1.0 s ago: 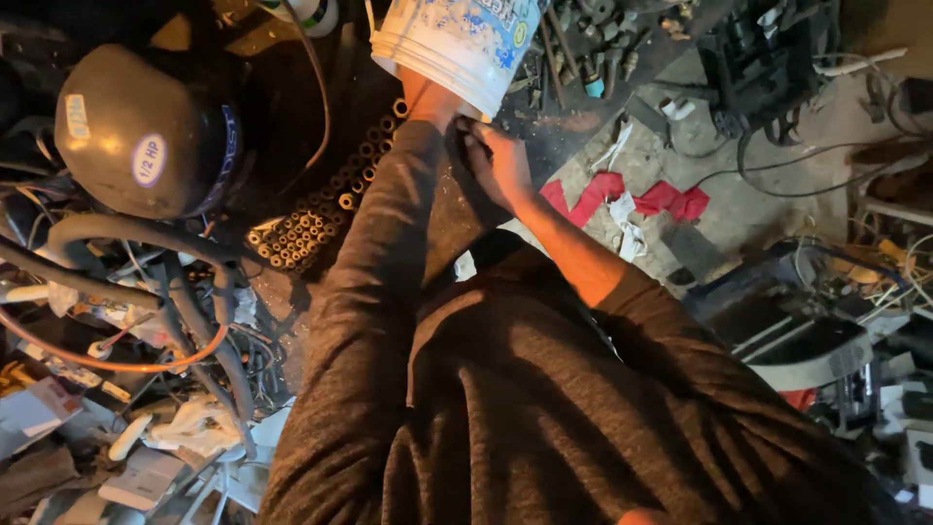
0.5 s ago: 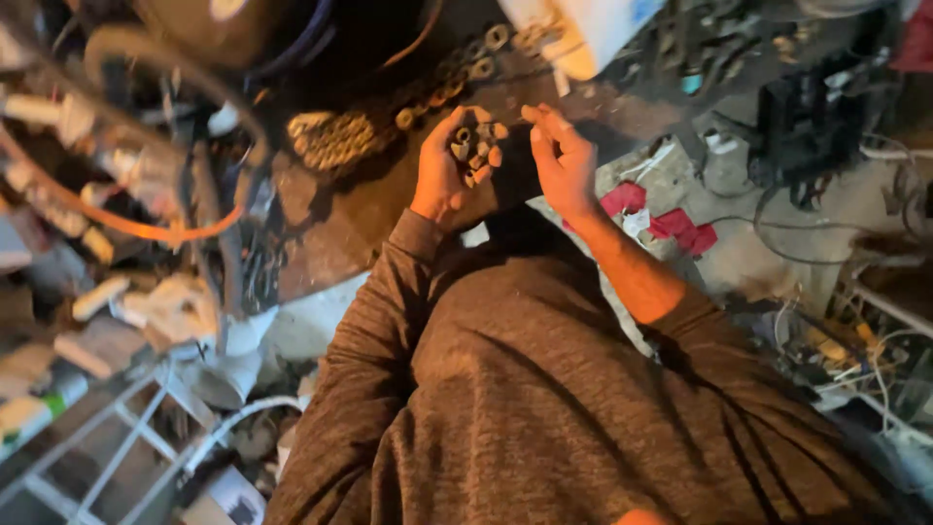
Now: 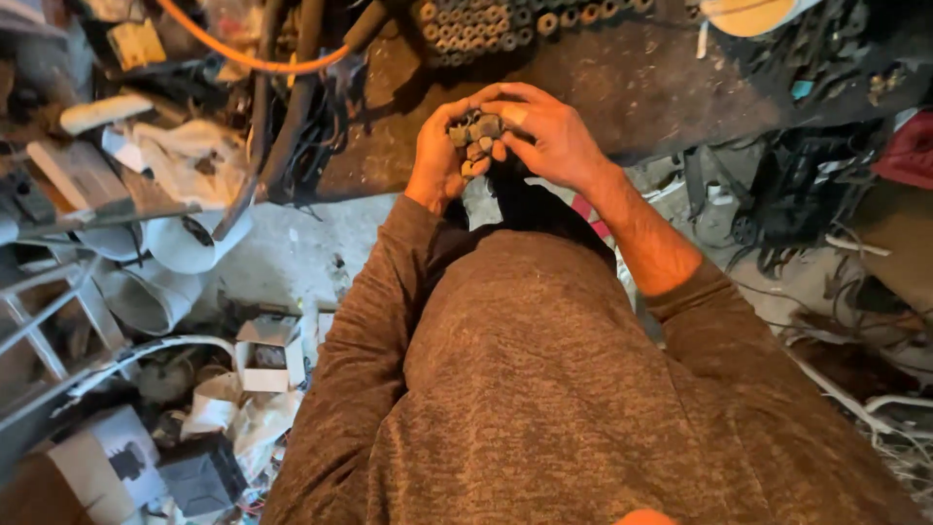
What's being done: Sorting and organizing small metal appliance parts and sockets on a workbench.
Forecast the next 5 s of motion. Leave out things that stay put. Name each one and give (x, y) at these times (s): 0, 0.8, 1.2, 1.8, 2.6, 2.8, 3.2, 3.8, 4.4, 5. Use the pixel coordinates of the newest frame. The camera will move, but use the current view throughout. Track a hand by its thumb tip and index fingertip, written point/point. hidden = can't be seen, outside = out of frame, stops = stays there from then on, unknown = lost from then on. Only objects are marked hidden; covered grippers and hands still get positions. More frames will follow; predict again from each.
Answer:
handful of small metal sockets: (475, 136) (477, 146) (507, 114) (537, 96) (510, 122) (522, 117) (536, 104) (567, 96) (572, 95) (497, 140)
large metal socket: hidden (599, 36) (618, 17) (590, 25) stops
small rusty metal part: hidden hidden hidden hidden (529, 93) (549, 92) (692, 57) (678, 38) stops
small metal socket: hidden hidden hidden hidden hidden hidden hidden (598, 87) (611, 76) (526, 70)
left hand: (459, 97)/(497, 93) (470, 117)/(491, 128) (500, 80)/(525, 97) (523, 37)/(564, 78) (511, 75)/(527, 109) (527, 79)/(536, 109) (543, 75)/(566, 84) (568, 62)/(586, 78) (570, 66)/(588, 79) (496, 115)/(520, 120)
right hand: (510, 131)/(496, 97) (588, 50)/(610, 24) (603, 28)/(620, 13) (575, 75)/(573, 46) (534, 96)/(538, 79) (551, 108)/(558, 89) (681, 53)/(705, 41) (601, 103)/(602, 79) (609, 88)/(620, 65) (531, 75)/(536, 61)

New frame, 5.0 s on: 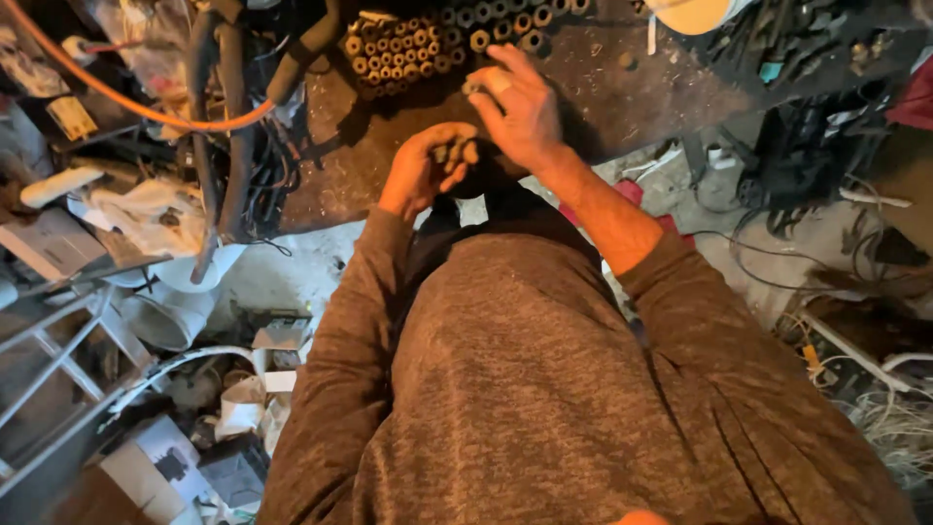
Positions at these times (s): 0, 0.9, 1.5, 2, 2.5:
handful of small metal sockets: (449, 153) (407, 141) (412, 143) (409, 160) (420, 146)
small metal socket: (469, 89) (439, 97) (440, 98) (437, 78) (421, 71)
left hand: (446, 128)/(472, 133) (393, 116)/(427, 109) (399, 120)/(438, 116) (406, 129)/(418, 136) (420, 106)/(426, 118)
right hand: (477, 91)/(481, 78) (443, 96)/(449, 98) (446, 103)/(447, 95) (450, 81)/(458, 82) (441, 115)/(443, 103)

